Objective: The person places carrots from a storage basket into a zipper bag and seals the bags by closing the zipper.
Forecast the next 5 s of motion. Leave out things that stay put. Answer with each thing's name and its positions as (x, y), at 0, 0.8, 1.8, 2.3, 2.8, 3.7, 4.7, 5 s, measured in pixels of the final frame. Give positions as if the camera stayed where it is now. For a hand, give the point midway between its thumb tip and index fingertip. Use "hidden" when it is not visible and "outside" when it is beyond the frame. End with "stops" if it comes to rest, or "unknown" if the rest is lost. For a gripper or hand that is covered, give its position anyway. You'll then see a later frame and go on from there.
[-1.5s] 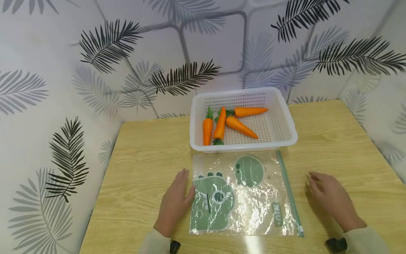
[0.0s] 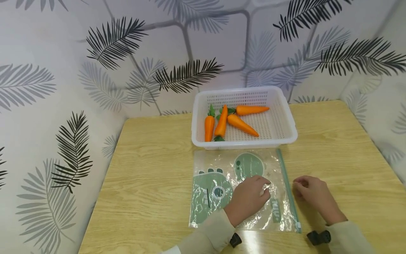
clear zipper bag with green cartoon print: (242, 190) (235, 190) (228, 189) (223, 189) (215, 191) (191, 189) (189, 183) (189, 183)
left hand: (265, 182) (268, 177) (263, 173) (258, 176) (247, 179) (211, 178) (194, 170) (196, 171)
right hand: (288, 179) (277, 180) (266, 176) (267, 175) (257, 177) (235, 178) (237, 173) (239, 171)

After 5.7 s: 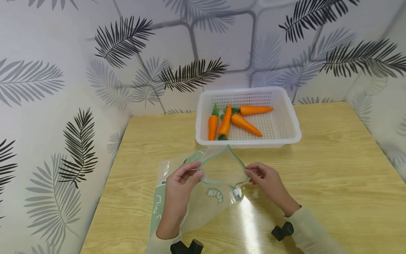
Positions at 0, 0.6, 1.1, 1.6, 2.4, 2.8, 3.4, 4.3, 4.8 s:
orange toy carrot with green leaves: (244, 124) (244, 124) (244, 124) (244, 124) (234, 120) (235, 121) (234, 121) (259, 126) (264, 124)
right hand: (243, 167) (256, 144) (244, 127) (236, 123) (231, 121) (232, 122) (235, 125) (246, 122) (257, 118)

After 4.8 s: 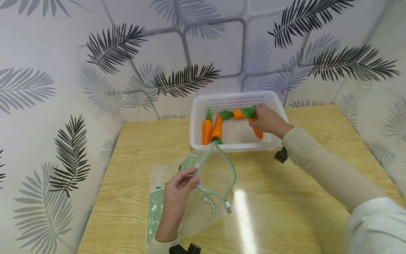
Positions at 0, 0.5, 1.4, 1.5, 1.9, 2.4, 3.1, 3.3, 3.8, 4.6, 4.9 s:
orange toy carrot with green leaves: (256, 127) (258, 120) (256, 132) (255, 134) (247, 147) (234, 171) (223, 186) (221, 188) (215, 191) (206, 201) (203, 203)
right hand: (250, 121) (255, 118) (261, 125) (260, 127) (253, 139) (239, 160) (227, 173) (224, 175) (216, 181) (212, 184) (211, 187)

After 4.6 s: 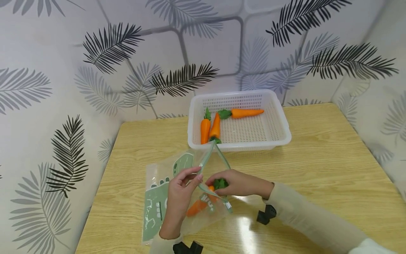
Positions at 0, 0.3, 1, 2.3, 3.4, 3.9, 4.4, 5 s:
orange toy carrot with green leaves: (203, 201) (200, 203) (197, 207) (194, 198) stops
right hand: (210, 184) (209, 187) (207, 194) (229, 156) (236, 110) (235, 98) (232, 100) unknown

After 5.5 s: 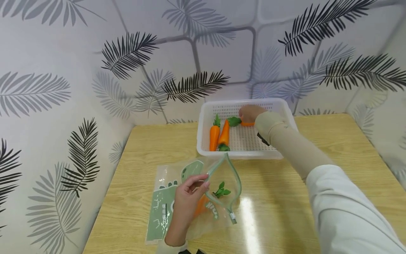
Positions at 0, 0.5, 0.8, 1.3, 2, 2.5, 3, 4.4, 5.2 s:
orange toy carrot with green leaves: (251, 123) (249, 123) (253, 122) (253, 123) (253, 125) (250, 124) (249, 113) (264, 151) (285, 149)
right hand: (245, 119) (241, 124) (243, 123) (243, 124) (243, 128) (243, 124) (243, 115) (266, 147) (286, 145)

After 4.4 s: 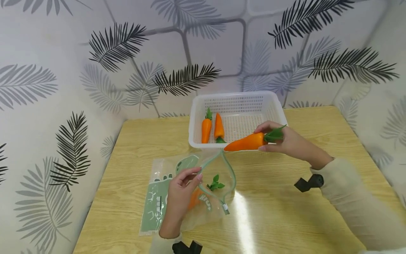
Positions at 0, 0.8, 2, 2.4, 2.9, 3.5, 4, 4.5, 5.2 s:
orange toy carrot with green leaves: (252, 142) (271, 140) (234, 181) (226, 188) (220, 193) (210, 201) (205, 203) (203, 201) (198, 203)
left hand: (203, 169) (207, 169) (206, 167) (207, 167) (209, 168) (210, 168) (211, 168) (212, 168) (205, 166)
right hand: (255, 139) (274, 137) (240, 174) (232, 180) (224, 185) (217, 187) (211, 191) (205, 185) (211, 183)

